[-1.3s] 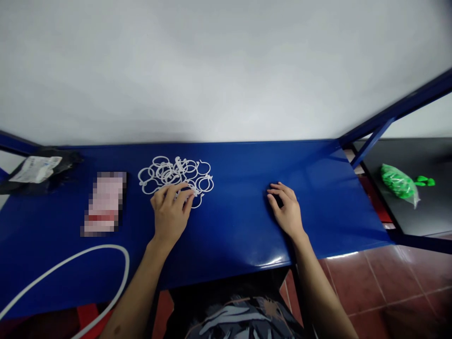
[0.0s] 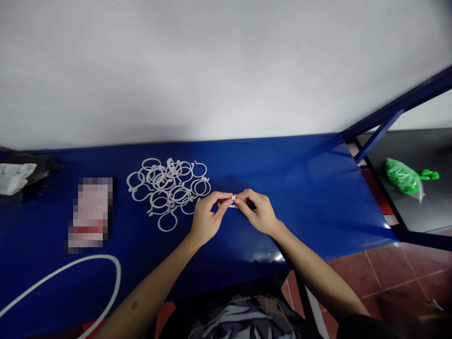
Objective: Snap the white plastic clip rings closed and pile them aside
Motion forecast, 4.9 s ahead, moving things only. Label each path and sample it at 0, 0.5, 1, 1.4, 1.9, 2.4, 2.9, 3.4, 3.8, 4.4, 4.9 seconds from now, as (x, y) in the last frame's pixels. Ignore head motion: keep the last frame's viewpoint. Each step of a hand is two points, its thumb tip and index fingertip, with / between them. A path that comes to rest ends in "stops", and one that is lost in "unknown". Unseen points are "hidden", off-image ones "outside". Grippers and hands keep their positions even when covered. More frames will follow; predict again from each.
white plastic clip ring: (232, 201) (232, 203) (232, 202) (268, 180) (280, 174) stops
white plastic clip ring: (201, 186) (201, 186) (201, 186) (203, 187) (205, 191) (230, 201) (235, 202) (235, 202) (235, 203) (233, 206) (248, 195)
left hand: (231, 200)/(232, 197) (231, 200)/(232, 202) (229, 203)/(234, 201) (213, 191)/(208, 190) (214, 191)/(211, 198) (240, 212)/(234, 213) (233, 206)/(233, 202) (230, 200)/(232, 199) (230, 202)/(233, 202) (227, 206)/(234, 209) (215, 191)/(214, 185)
right hand: (236, 201)/(234, 201) (235, 203)/(235, 205) (236, 204)/(233, 204) (272, 172)/(271, 174) (281, 172)/(286, 171) (242, 195)/(239, 189) (239, 200)/(234, 193) (238, 203)/(235, 199) (237, 205)/(233, 200) (236, 211)/(233, 210) (250, 189)/(249, 188)

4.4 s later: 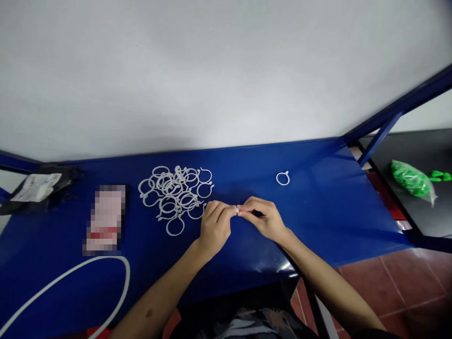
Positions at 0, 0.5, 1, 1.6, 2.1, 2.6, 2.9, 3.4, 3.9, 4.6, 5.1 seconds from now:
white plastic clip ring: (237, 210) (252, 199) (281, 183) stops
white plastic clip ring: (204, 190) (206, 189) (223, 193) (239, 204) (239, 207) (239, 211) (238, 212) (255, 196) (284, 180) (283, 184) (283, 184)
white plastic clip ring: (205, 176) (205, 176) (205, 176) (205, 176) (205, 176) (205, 176) (205, 176) (206, 177) (219, 193) (239, 202) (240, 199)
left hand: (232, 210)/(239, 213) (220, 195)/(219, 190) (224, 199)/(224, 201) (232, 204)/(234, 202) (234, 205)/(236, 203) (234, 207)/(237, 210) (233, 210)/(237, 215) (218, 195)/(218, 178) (221, 202)/(229, 194) (240, 216)/(248, 214) (232, 206)/(231, 199)
right hand: (241, 215)/(238, 214) (253, 193)/(252, 192) (287, 173)/(289, 171) (244, 203)/(242, 199) (243, 207)/(240, 208) (242, 211)/(238, 211) (244, 211)/(238, 216) (255, 192)/(252, 190) (289, 171)/(288, 174) (245, 201)/(241, 196) (243, 203)/(242, 197)

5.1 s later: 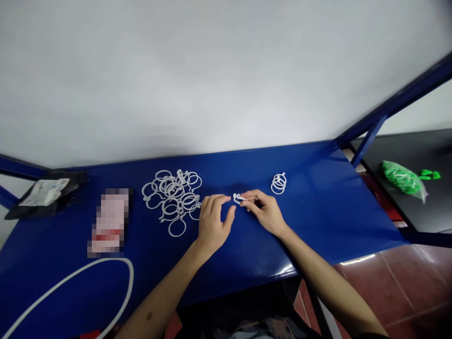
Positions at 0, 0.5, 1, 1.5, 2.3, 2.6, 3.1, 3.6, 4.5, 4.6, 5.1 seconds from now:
white plastic clip ring: (239, 199) (238, 205) (238, 207) (269, 184) (279, 181) (283, 183) (283, 183) (283, 183) hidden hidden hidden
white plastic clip ring: hidden hidden hidden hidden (224, 206) (228, 207) (237, 208) (238, 211) (279, 178) (280, 179) (271, 173)
left hand: (232, 206)/(231, 199) (234, 206)/(237, 204) (235, 210)/(240, 209) (227, 207)/(222, 196) (231, 212)/(234, 204) (230, 209)/(233, 203) (233, 206)/(232, 203) (235, 209)/(237, 208) (222, 204)/(225, 198) (222, 204)/(225, 197) (216, 200)/(217, 190)
right hand: (242, 202)/(241, 197) (242, 205)/(240, 203) (243, 209)/(238, 212) (272, 178)/(271, 179) (285, 174)/(283, 177) (250, 197)/(245, 195) (241, 208)/(236, 203) (241, 209)/(239, 211) (284, 174)/(282, 176) stops

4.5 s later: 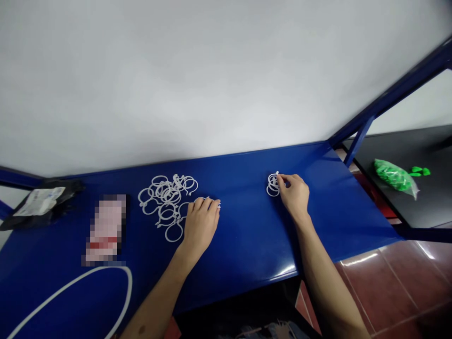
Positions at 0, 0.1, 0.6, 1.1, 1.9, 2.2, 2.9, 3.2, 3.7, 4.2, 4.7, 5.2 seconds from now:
white plastic clip ring: (273, 179) (275, 180) (265, 175) (265, 175) (265, 175) (265, 175) (265, 175) (265, 175) (265, 175) (265, 175) hidden hidden
white plastic clip ring: (214, 203) (214, 203) (210, 200) (228, 211) (233, 214) (254, 192) (269, 177) (266, 176) (266, 176) (266, 176) hidden hidden
white plastic clip ring: (196, 204) (196, 204) (196, 204) (196, 204) (196, 204) (205, 204) (220, 205) (232, 209) (233, 209) (230, 213) (267, 184) (274, 182)
left hand: (218, 207)/(221, 201) (218, 206)/(221, 199) (212, 203)/(213, 193) (223, 208)/(227, 202) (227, 211)/(233, 210) (216, 203)/(213, 195) (224, 207)/(226, 203) (231, 211)/(233, 211) (229, 207)/(230, 204) (227, 211)/(231, 214) (197, 194)/(192, 186) (201, 197)/(202, 194)
right hand: (279, 175)/(278, 177) (279, 176)/(278, 176) (276, 176)/(275, 177) (235, 209)/(232, 208) (235, 212)/(231, 214) (257, 185)/(255, 186) (278, 175)/(278, 178) (240, 207)/(235, 202) (237, 207)/(236, 207) (234, 215)/(232, 217) (271, 178)/(270, 181) (281, 174)/(282, 177)

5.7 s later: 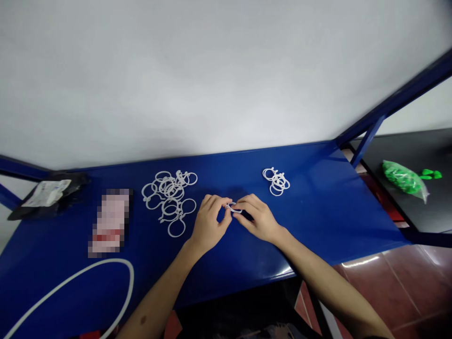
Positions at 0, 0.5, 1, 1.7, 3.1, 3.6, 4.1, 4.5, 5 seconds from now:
white plastic clip ring: (235, 208) (236, 204) (235, 209) (268, 179) (260, 185) (260, 185) (260, 185) (260, 185) hidden
white plastic clip ring: hidden hidden hidden hidden (238, 201) (237, 204) (236, 212) (244, 192) (262, 184)
left hand: (227, 207)/(233, 203) (230, 207)/(232, 198) (229, 208)/(235, 206) (195, 187)/(189, 177) (237, 214)/(241, 209) (233, 207)/(235, 204) (232, 209)/(236, 214) (220, 198)/(224, 190) (198, 192)/(198, 189)
right hand: (235, 216)/(231, 209) (242, 207)/(239, 205) (240, 210)/(237, 212) (269, 183)/(267, 181) (241, 202)/(240, 202) (239, 207)/(237, 205) (240, 212)/(238, 216) (247, 201)/(242, 200) (262, 187)/(262, 187)

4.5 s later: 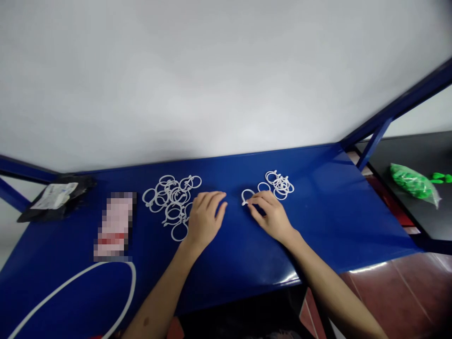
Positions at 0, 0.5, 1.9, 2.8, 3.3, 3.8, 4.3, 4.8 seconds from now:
white plastic clip ring: (248, 196) (265, 188) (265, 188) hidden hidden hidden hidden hidden
white plastic clip ring: (195, 182) (198, 188) (239, 212) (250, 196) (265, 185) stops
white plastic clip ring: (186, 184) (186, 184) (186, 184) (186, 184) (186, 184) (192, 189) (194, 188) (207, 190)
left hand: (224, 202)/(227, 194) (201, 195)/(201, 193) (234, 212)/(236, 210) (224, 204)/(229, 199) (198, 193)/(195, 186) (197, 193)/(199, 187) (199, 193)/(202, 187) (209, 196)/(212, 192)
right hand: (250, 205)/(246, 204) (266, 191)/(265, 191) (242, 214)/(240, 212) (250, 204)/(247, 203) (268, 187)/(266, 184) stops

